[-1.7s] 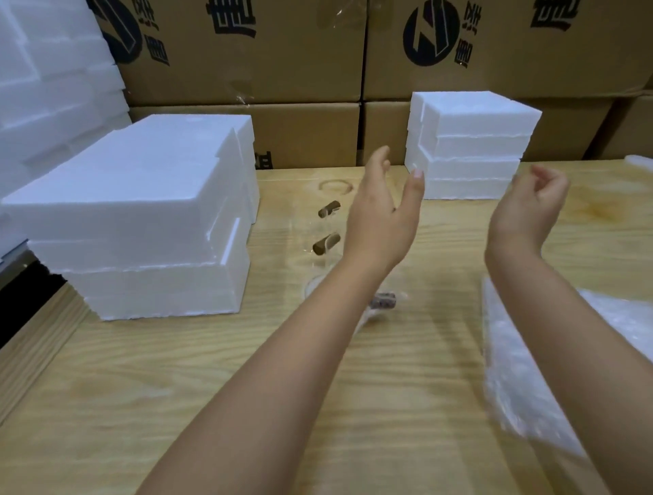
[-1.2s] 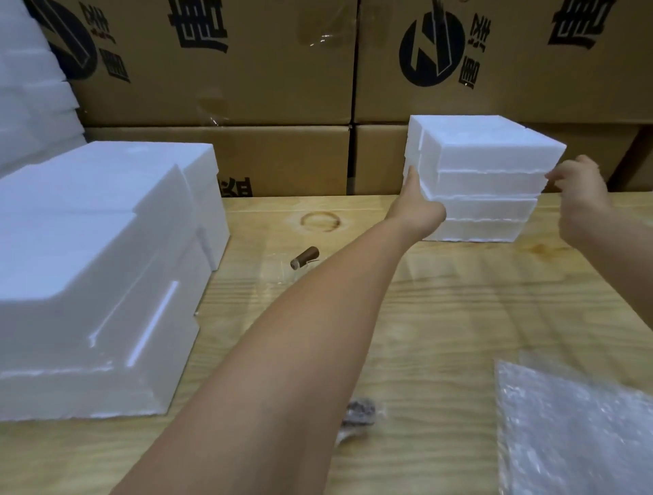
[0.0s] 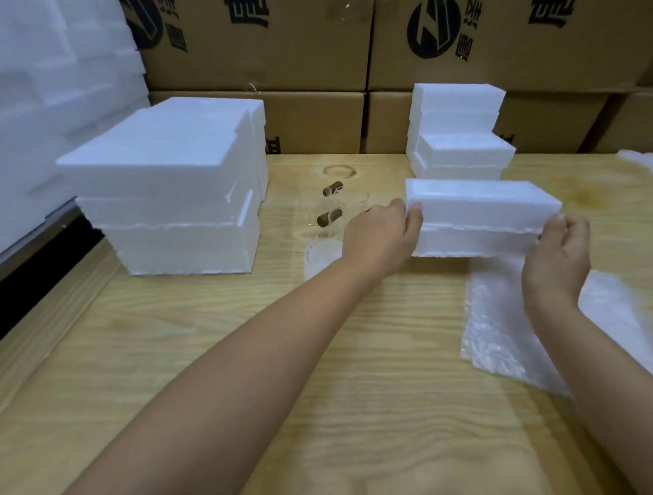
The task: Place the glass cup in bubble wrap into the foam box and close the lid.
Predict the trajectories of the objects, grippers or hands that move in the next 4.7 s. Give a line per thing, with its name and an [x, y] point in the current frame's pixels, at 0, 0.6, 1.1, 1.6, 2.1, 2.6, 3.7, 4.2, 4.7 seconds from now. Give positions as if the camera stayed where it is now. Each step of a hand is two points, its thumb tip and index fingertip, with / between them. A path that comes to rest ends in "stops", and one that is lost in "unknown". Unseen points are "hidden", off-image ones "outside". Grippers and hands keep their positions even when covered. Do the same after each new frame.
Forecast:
white foam box base: [480, 204] [491, 208] [346, 351] [334, 366] stops
white foam box lid: [477, 242] [437, 264] stops
bubble-wrapped glass cup: [325, 257] [325, 257] [325, 257] [325, 257] [334, 266] [334, 228] [329, 257] [327, 260] [313, 318]
left hand: [413, 200]/[398, 228] [396, 168]/[400, 193] [256, 303]/[229, 328] [265, 265]/[264, 281] [316, 252]/[326, 244] [301, 205]/[312, 230] [296, 288]/[311, 228] [298, 265]/[319, 220] [279, 329]/[286, 301]
right hand: [563, 216]/[545, 218] [603, 212]/[594, 237] [443, 295]/[455, 332] [399, 257]/[412, 268] [362, 263]/[365, 259] [371, 212]/[372, 241] [376, 270]/[356, 249] [368, 254]/[353, 258] [349, 303]/[352, 308]

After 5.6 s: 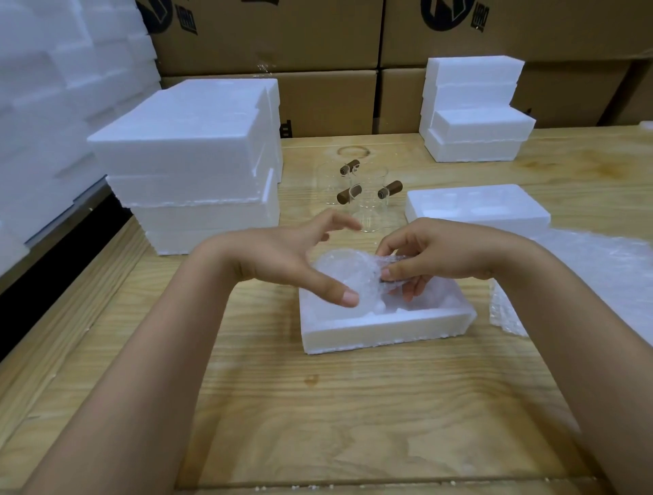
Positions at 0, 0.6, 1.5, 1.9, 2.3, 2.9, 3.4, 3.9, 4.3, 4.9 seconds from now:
white foam box lid: [475, 207] [475, 207] [399, 144] [392, 205] [387, 254] [387, 244] [383, 255] stops
left hand: [352, 306]/[368, 238] [364, 302]/[378, 210] [297, 156]/[316, 158] [324, 173]/[330, 192] [317, 219]/[328, 214] [320, 211]/[330, 208] [321, 215]/[329, 214] [338, 257]/[345, 227] [344, 278]/[330, 205] [339, 327]/[328, 219]
right hand: [377, 277]/[372, 277] [385, 254]/[380, 236] [420, 180]/[419, 147] [498, 149]/[442, 165] [438, 217]/[422, 226] [437, 212]/[431, 225] [434, 226]/[421, 208] [435, 221]/[422, 207] [491, 200]/[447, 176] [424, 322]/[425, 221]

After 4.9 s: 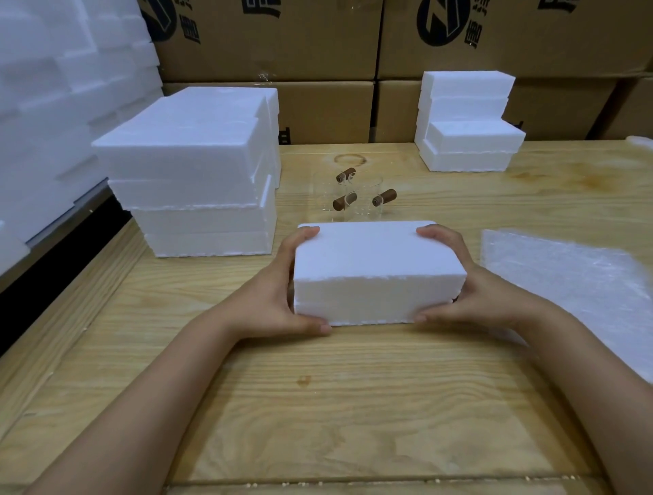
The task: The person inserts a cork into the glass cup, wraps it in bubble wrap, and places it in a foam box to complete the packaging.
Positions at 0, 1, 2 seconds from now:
white foam box base: [374, 311] [349, 310] [189, 286]
white foam box lid: [377, 259] [352, 256] [190, 240]
left hand: [332, 330]/[323, 226] [316, 309]/[280, 214] [138, 246]/[137, 221]
right hand: [414, 327]/[416, 229] [391, 312]/[397, 226] [227, 287]/[276, 200]

